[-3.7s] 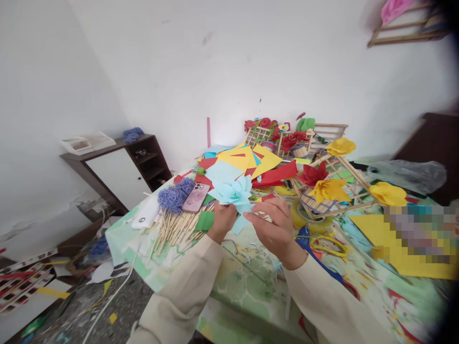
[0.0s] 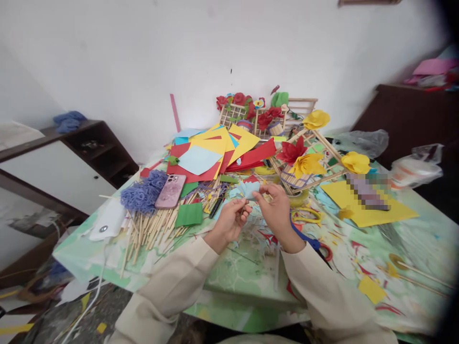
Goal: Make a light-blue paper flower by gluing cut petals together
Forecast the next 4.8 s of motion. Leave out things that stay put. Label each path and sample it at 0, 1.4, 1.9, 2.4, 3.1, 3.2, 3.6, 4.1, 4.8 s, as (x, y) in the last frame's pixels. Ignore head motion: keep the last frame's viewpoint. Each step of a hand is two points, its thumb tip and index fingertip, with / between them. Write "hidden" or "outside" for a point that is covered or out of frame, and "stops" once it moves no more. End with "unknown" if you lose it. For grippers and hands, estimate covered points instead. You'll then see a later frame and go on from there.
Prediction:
light-blue paper flower: (245, 190) (226, 178) (230, 177) (249, 186) (252, 188) (251, 189) (250, 188) (254, 192) (254, 191)
blue hot glue gun: (307, 239) (307, 239) (289, 229) (290, 229) (269, 220) (269, 220) (271, 222) (275, 217) (274, 214)
left hand: (245, 199)/(247, 202) (229, 190)/(230, 190) (229, 190)/(231, 191) (249, 200)/(247, 204) (254, 202)/(248, 206) stops
right hand: (255, 192)/(257, 191) (291, 227)/(301, 212) (296, 238)/(295, 226) (281, 240)/(285, 231) (264, 233)/(269, 234) (263, 233)/(269, 235) (263, 236)/(267, 232) (263, 229)/(280, 239) (264, 226)/(280, 237)

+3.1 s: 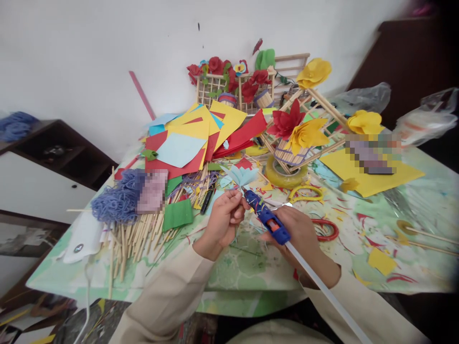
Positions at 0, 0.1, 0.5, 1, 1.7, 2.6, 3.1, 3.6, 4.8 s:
light-blue paper flower: (242, 176) (241, 176) (240, 176) (245, 179) (245, 178) (241, 176) (216, 165) (203, 162) (214, 164)
blue hot glue gun: (267, 216) (266, 216) (268, 220) (273, 217) (269, 214) (266, 216) (304, 201) (305, 226) (305, 226)
left hand: (246, 192)/(241, 197) (246, 192)/(241, 197) (245, 192)/(240, 198) (246, 194)/(243, 200) (246, 194)/(241, 199) (244, 193)/(239, 198) (220, 182)/(217, 186) (209, 179)/(208, 182) (220, 183)/(217, 186)
right hand: (262, 227)/(268, 225) (261, 228)/(269, 226) (261, 231)/(266, 224) (261, 225)/(281, 231) (261, 220)/(281, 228) (260, 220)/(279, 227) (296, 207)/(311, 207) (310, 201)/(310, 199) (246, 172)/(248, 177)

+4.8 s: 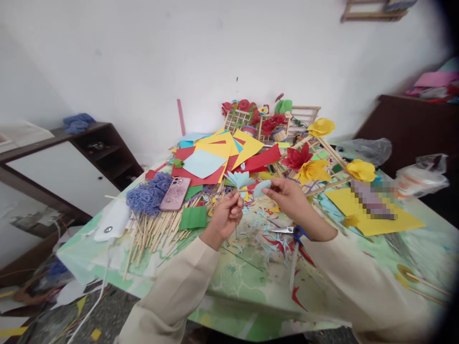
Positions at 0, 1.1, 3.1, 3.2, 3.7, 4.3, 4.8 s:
light-blue paper flower: (238, 180) (245, 184) (267, 225) (263, 219) (260, 211) (243, 198) (253, 202)
right hand: (263, 191)/(263, 195) (254, 184)/(256, 191) (262, 197)/(266, 213) (261, 194)/(264, 208) (262, 191)/(265, 202) (265, 195)/(257, 199) (256, 215)/(253, 210)

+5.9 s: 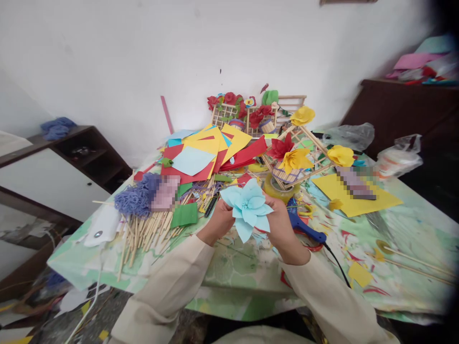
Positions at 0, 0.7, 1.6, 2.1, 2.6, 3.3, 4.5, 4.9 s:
light-blue paper flower: (246, 206) (248, 206) (254, 199) (248, 199) (246, 207) (248, 206) (241, 186) (245, 190)
left hand: (250, 215)/(241, 207) (253, 213)/(245, 208) (246, 209)/(242, 193) (251, 211)/(251, 208) (251, 214)/(248, 217) (252, 214)/(253, 214) (243, 200)/(244, 201) (247, 204)/(248, 207)
right hand: (244, 209)/(243, 207) (247, 205)/(249, 208) (252, 201)/(250, 196) (244, 206)/(245, 200) (248, 206)/(243, 205) (246, 208)/(246, 203) (246, 200)/(245, 201) (247, 204)/(245, 205)

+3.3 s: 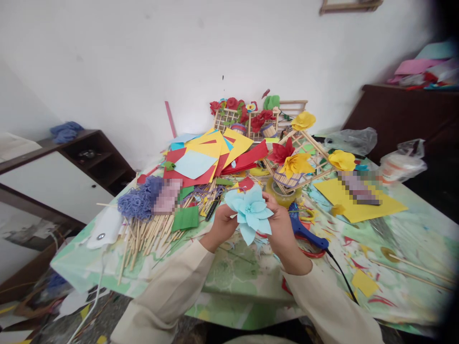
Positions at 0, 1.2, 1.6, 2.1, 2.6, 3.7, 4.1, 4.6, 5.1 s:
light-blue paper flower: (249, 211) (242, 191) (246, 195) (246, 195) (252, 199) (235, 186) (245, 190) (257, 198) (259, 197)
left hand: (252, 219)/(253, 219) (244, 204)/(244, 206) (248, 208)/(249, 212) (249, 210)/(251, 213) (247, 210)/(248, 213) (236, 199)/(237, 198) (247, 204)/(247, 205) (257, 215)/(257, 213) (260, 216)/(258, 211)
right hand: (247, 213)/(246, 208) (247, 204)/(246, 205) (248, 208)/(245, 209) (247, 205)/(246, 209) (253, 205)/(249, 205) (260, 207)/(259, 207) (253, 208)/(250, 205) (257, 209)/(253, 209) (262, 207)/(258, 209)

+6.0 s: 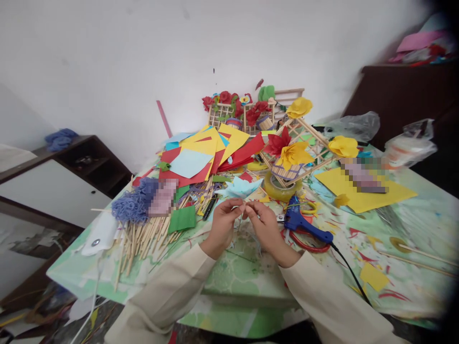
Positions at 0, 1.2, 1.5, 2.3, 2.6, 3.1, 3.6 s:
light-blue paper flower: (241, 189) (230, 192) (232, 191) (242, 199) (235, 196) (232, 192) (230, 188)
left hand: (245, 207)/(241, 204) (239, 204)/(241, 198) (247, 211)/(246, 201) (251, 213)/(245, 200) (252, 214)/(245, 202) (247, 208)/(241, 203) (242, 203)/(242, 198)
right hand: (246, 207)/(244, 216) (238, 216)/(239, 222) (240, 215)/(242, 222) (247, 211)/(247, 216) (247, 209)/(247, 213) (275, 193)/(276, 205) (243, 211)/(246, 222)

